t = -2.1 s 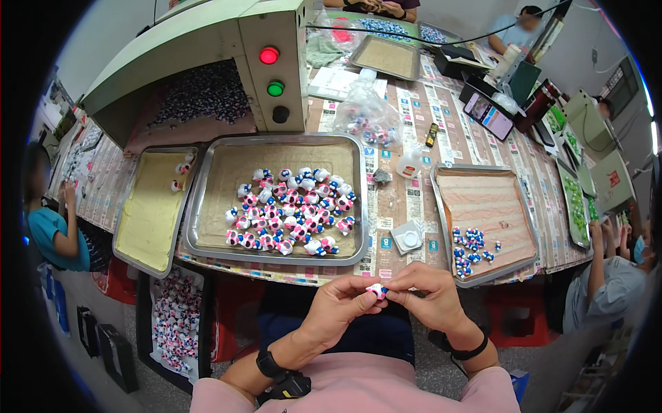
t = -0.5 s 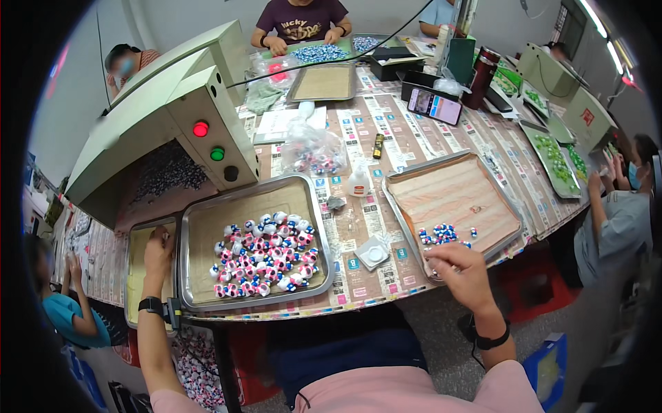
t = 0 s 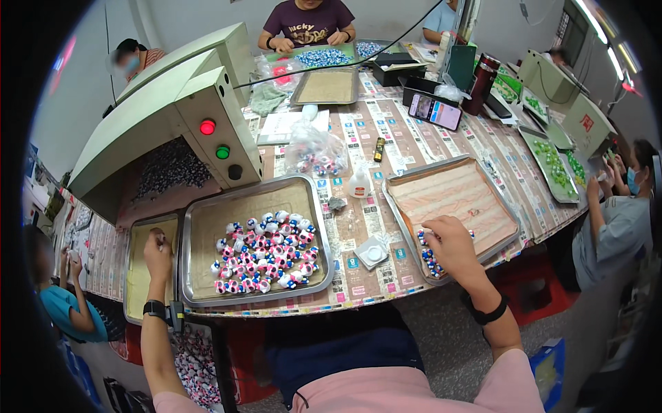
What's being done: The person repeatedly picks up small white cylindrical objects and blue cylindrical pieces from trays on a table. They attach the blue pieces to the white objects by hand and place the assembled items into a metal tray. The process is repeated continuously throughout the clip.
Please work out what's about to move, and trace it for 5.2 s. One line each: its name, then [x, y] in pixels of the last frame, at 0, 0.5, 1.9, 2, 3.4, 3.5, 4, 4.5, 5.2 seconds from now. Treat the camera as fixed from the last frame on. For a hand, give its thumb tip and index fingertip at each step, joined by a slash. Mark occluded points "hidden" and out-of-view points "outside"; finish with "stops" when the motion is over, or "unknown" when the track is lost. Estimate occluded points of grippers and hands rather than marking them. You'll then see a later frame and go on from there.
white and pink toy head: hidden [174, 265] [349, 311] [350, 309] [337, 300] [301, 284] hidden hidden hidden
white and pink toy head: hidden hidden hidden hidden hidden hidden hidden [319, 299] [340, 314]
white and pink toy head: hidden [179, 292] [330, 340] [331, 339] [309, 313] [280, 302] [241, 287] [308, 328] [318, 325]
small blue toy piece: hidden [425, 237] [380, 250] [380, 249] [348, 298] [313, 281] hidden hidden hidden
small blue toy piece: hidden hidden hidden hidden hidden hidden hidden [419, 249] [383, 251]
left hand: [162, 240]/[158, 232] [169, 264]/[173, 253] [341, 310]/[352, 301] [342, 310]/[352, 300] [332, 304]/[336, 291] [305, 291]/[304, 278] [259, 275]/[251, 277] [307, 293]/[327, 291] [324, 308]/[342, 299]
right hand: [428, 235]/[426, 227] [424, 242]/[424, 230] [385, 252]/[381, 246] [385, 252]/[382, 247] [367, 312]/[359, 293] [384, 296]/[376, 277] [440, 242]/[436, 234] [420, 255]/[419, 244] [388, 254]/[382, 246]

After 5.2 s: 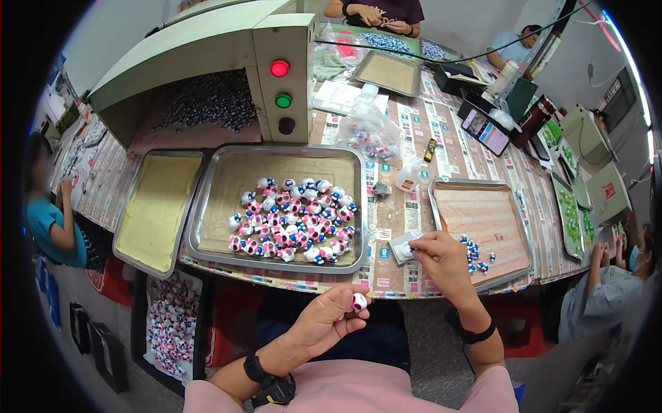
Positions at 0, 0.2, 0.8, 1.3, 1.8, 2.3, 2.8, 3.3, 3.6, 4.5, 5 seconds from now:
white and pink toy head: [359, 303] [361, 299] [373, 298] [371, 305] [317, 258] hidden hidden hidden hidden hidden hidden
white and pink toy head: [348, 298] [350, 299] [354, 301] [352, 305] [294, 261] [260, 233] [356, 292] [362, 296] [369, 295] [373, 301] [366, 302]
white and pink toy head: [334, 309] [337, 308] [343, 307] [342, 310] [284, 268] hidden hidden hidden hidden [345, 303] [337, 302]
small blue toy piece: [413, 249] [409, 248] [388, 296] [381, 306] [327, 261] hidden hidden hidden hidden hidden hidden
small blue toy piece: hidden hidden hidden hidden hidden [460, 238] [415, 252] [407, 250] [410, 252] [383, 301] [376, 303]
left hand: [345, 292]/[364, 287] [352, 298]/[367, 286] [364, 301]/[372, 287] [369, 308]/[372, 296] [316, 268]/[317, 252] [272, 241]/[274, 212] [349, 287]/[367, 278] [353, 293]/[368, 283] [360, 294]/[369, 282] [369, 302]/[371, 295] [363, 300]/[361, 294]
right hand: [416, 253]/[413, 244] [415, 252]/[411, 245] [395, 300]/[393, 286] [386, 312]/[383, 299] [445, 254]/[442, 243] [457, 243]/[457, 234] [419, 259]/[416, 249] [412, 252]/[409, 246] [414, 257]/[411, 249] [389, 306]/[387, 293] [388, 307]/[384, 294]

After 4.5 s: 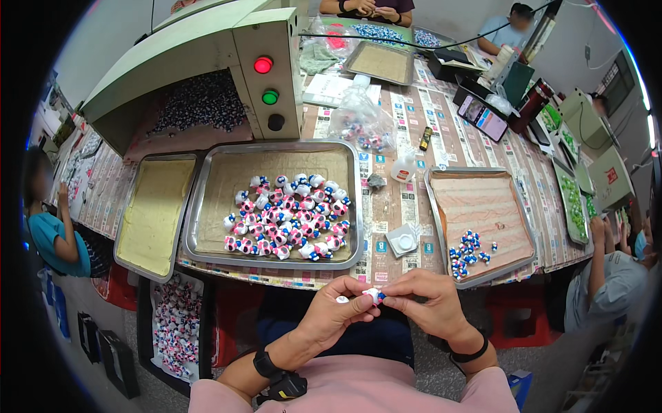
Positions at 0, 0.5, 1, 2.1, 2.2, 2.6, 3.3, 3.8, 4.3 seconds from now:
white and pink toy head: [342, 299] [334, 299] [240, 244] [359, 294] [362, 298] [363, 295] [381, 291] [381, 294] [375, 295]
small blue toy piece: hidden hidden hidden [413, 240] [410, 240] [405, 255] [393, 287] [389, 291] [385, 292]
left hand: [367, 298]/[369, 290] [361, 295]/[359, 290] [260, 231]/[256, 221] [356, 294]/[371, 281] [357, 298]/[371, 286] [357, 294]/[368, 281] [374, 295]/[382, 278] [379, 303]/[382, 285] [370, 300]/[375, 281]
right hand: [388, 301]/[385, 288] [386, 302]/[382, 288] [465, 242]/[462, 235] [419, 245]/[418, 237] [415, 244]/[414, 237] [414, 246]/[411, 239] [396, 292]/[397, 279] [394, 294]/[394, 283] [388, 299]/[384, 283]

